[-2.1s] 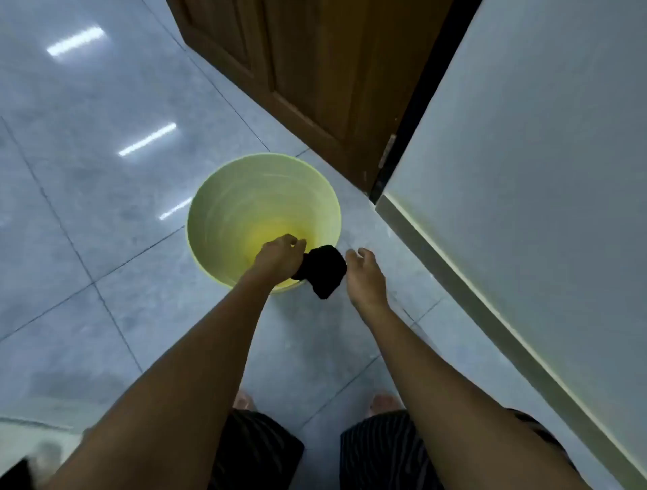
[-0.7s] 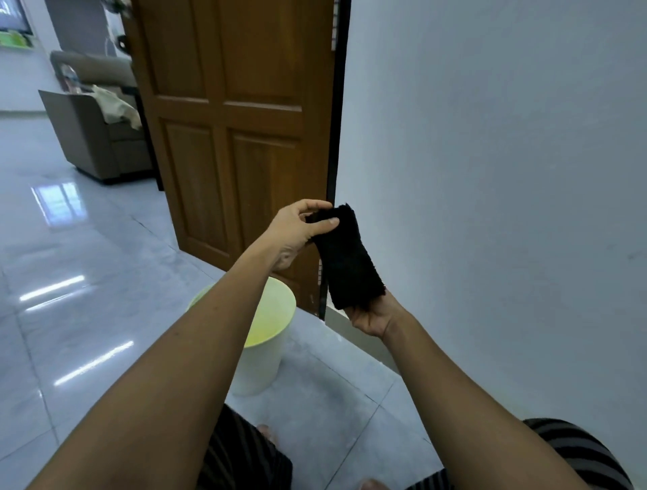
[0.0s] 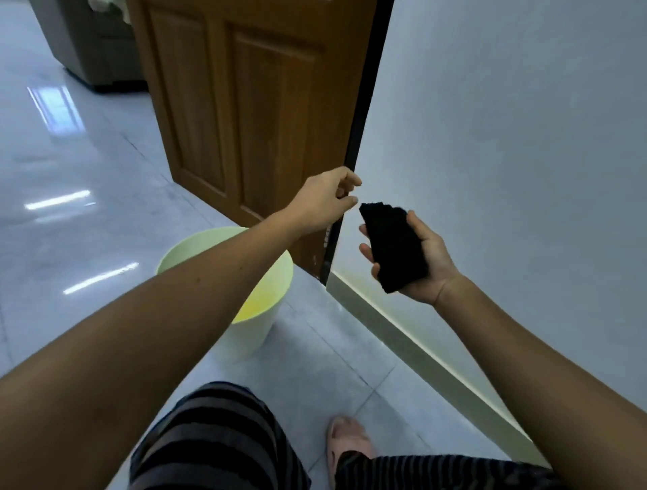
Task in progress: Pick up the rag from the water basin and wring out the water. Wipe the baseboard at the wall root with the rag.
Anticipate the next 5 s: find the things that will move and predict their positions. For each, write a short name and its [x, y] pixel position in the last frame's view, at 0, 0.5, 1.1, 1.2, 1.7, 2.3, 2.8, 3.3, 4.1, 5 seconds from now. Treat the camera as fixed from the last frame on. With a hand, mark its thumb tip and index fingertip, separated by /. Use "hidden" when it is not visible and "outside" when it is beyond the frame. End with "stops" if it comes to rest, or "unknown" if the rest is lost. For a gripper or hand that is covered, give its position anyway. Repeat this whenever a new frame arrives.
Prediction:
black rag: [394, 248] [355, 295] [346, 288] [349, 293] [341, 280] [350, 284] [371, 309] [362, 307] [385, 328] [420, 357]
left hand: [357, 196]/[360, 181] [318, 337]/[319, 326] [322, 342]/[313, 318] [323, 343]/[313, 318] [327, 347]/[313, 318] [326, 349]/[313, 318] [327, 349]/[313, 318] [334, 352]/[333, 325] [343, 364]/[337, 332] [366, 381]/[359, 346]
right hand: [405, 213]/[368, 221] [350, 279]/[347, 280] [336, 299]/[325, 285] [342, 305]/[330, 292] [337, 293]/[324, 279] [346, 297]/[333, 284] [369, 320]/[357, 309] [357, 319]/[348, 306] [382, 340]/[371, 328] [420, 369]/[403, 354]

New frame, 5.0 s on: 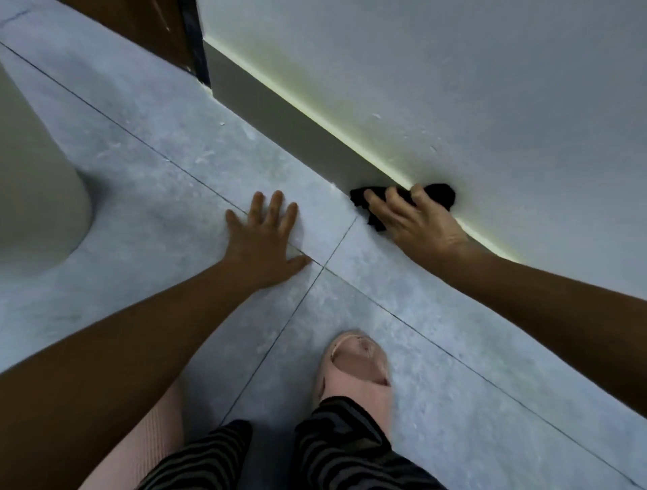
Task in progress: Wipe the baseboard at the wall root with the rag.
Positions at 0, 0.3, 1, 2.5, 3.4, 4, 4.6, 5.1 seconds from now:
black rag: [402, 202] [366, 154] [388, 186] [432, 221] [491, 268] [524, 295] [527, 307] [531, 303]
left hand: [311, 254]/[293, 198] [312, 255]/[293, 198] [356, 281]/[351, 229] [386, 294]/[375, 240] [419, 313]/[416, 265] [441, 342]/[443, 293] [455, 346]/[459, 296] [460, 359]/[463, 314]
right hand: [402, 223]/[372, 201] [355, 178]/[326, 148] [381, 205]/[355, 181] [425, 244]/[402, 221] [492, 291]/[463, 268] [527, 308]/[516, 300] [529, 320]/[508, 301] [531, 314]/[513, 294]

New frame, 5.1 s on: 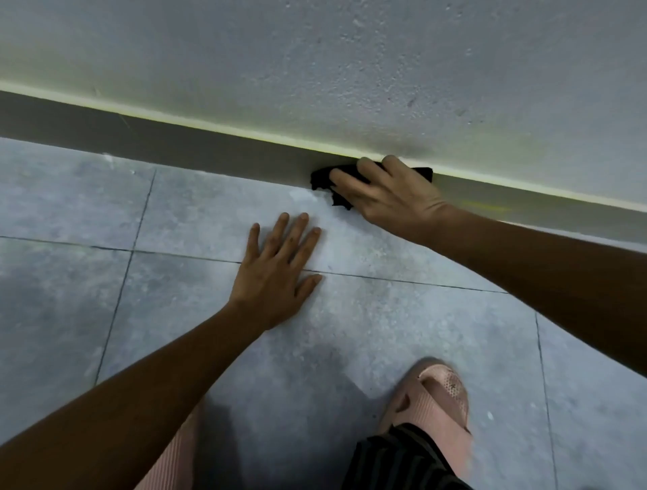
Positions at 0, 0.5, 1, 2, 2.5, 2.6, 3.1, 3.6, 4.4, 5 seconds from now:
black rag: [371, 181] [433, 183] [495, 205] [447, 177] [475, 202] [496, 200] [472, 199] [481, 195] [473, 196] [517, 235]
left hand: [320, 272]/[312, 226] [353, 275]/[347, 226] [382, 278]/[378, 228] [376, 274]/[369, 223] [395, 273]/[386, 226] [409, 270]/[400, 221] [419, 273]/[411, 223] [429, 268]/[424, 217] [413, 267]/[409, 214] [408, 269]/[404, 215]
right hand: [375, 192]/[353, 180] [431, 180]/[399, 169] [492, 215]/[476, 204] [446, 187]/[415, 172] [479, 212]/[456, 200] [498, 203]/[473, 194] [469, 209]/[446, 198] [478, 191]/[448, 187] [470, 203]/[449, 201] [520, 235]/[534, 221]

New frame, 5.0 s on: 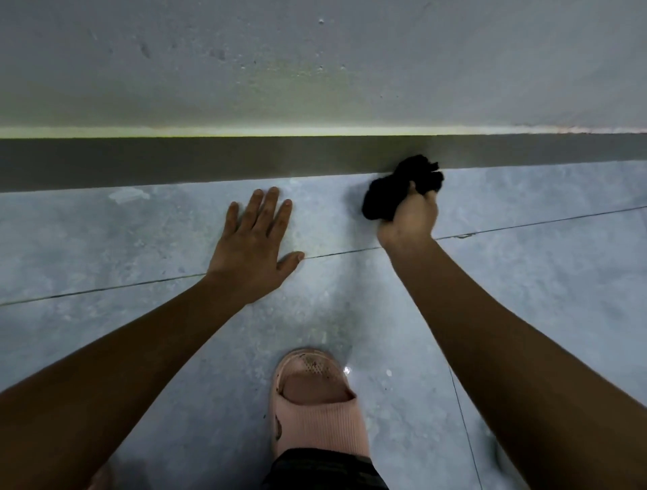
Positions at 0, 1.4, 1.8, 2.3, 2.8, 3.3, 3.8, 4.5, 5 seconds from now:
black rag: [401, 187] [401, 168] [381, 177] [373, 191] [360, 198] [369, 196] [374, 191] [333, 193] [335, 200]
left hand: [302, 247]/[286, 193] [300, 249]/[285, 195] [300, 249]/[284, 195] [301, 249]/[285, 194] [300, 248]/[285, 196] [275, 257]/[254, 205] [249, 261]/[208, 201] [241, 265]/[201, 199] [194, 274]/[145, 213]
right hand: [402, 187]/[414, 170] [396, 159]/[407, 159] [383, 162]/[398, 168] [356, 195]/[376, 177] [373, 202]/[366, 181] [345, 189]/[388, 178] [340, 183]/[404, 171] [295, 187]/[363, 172] [295, 196]/[365, 177]

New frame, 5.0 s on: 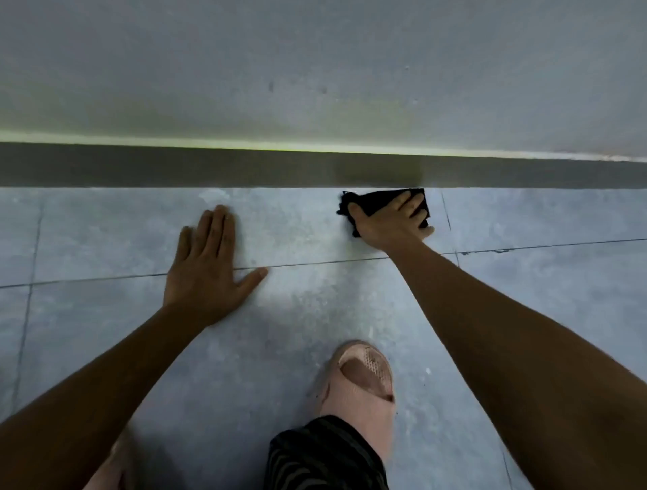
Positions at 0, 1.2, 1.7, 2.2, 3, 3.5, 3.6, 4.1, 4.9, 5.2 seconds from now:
black rag: [384, 210] [234, 212] [269, 207] [245, 207] [287, 219] [176, 199] [172, 203] [128, 216] outside [8, 218]
left hand: [264, 266]/[227, 212] [144, 263]/[86, 221] [133, 275]/[73, 232] [153, 287]/[97, 240] [108, 289]/[60, 254] [84, 291]/[42, 259] [80, 291]/[35, 258] [39, 294]/outside outside outside
right hand: [350, 204]/[412, 192] [215, 255]/[222, 204] [245, 247]/[257, 199] [220, 250]/[234, 198] [258, 260]/[279, 212] [139, 238]/[161, 187] [134, 251]/[157, 196] [72, 271]/[108, 207] outside outside

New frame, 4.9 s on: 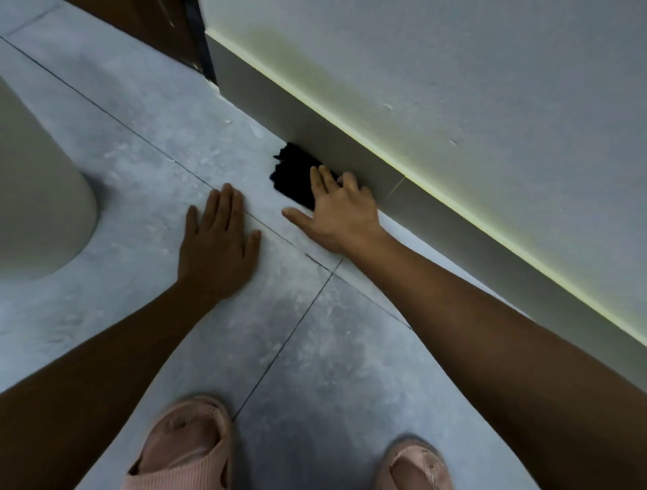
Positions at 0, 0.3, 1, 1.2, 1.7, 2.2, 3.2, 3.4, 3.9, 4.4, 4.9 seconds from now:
black rag: [311, 182] [338, 203] [299, 176] [241, 132] [282, 162] [236, 139] [257, 148] [260, 198] [324, 248] [339, 263] [343, 266]
left hand: [257, 229]/[234, 192] [229, 207]/[204, 170] [211, 193]/[185, 160] [216, 194]/[186, 158] [212, 196]/[178, 157] [196, 198]/[164, 160] [188, 218]/[160, 179] [203, 219]/[181, 182] [247, 236]/[227, 196] [257, 240]/[239, 196] [293, 238]/[276, 198]
right hand: [285, 206]/[314, 163] [304, 238]/[338, 183] [270, 233]/[289, 168] [209, 182]/[233, 125] [257, 213]/[276, 155] [243, 168]/[233, 129] [253, 170]/[239, 135] [270, 222]/[243, 191] [329, 279]/[307, 246] [344, 294]/[322, 262] [351, 297]/[323, 263]

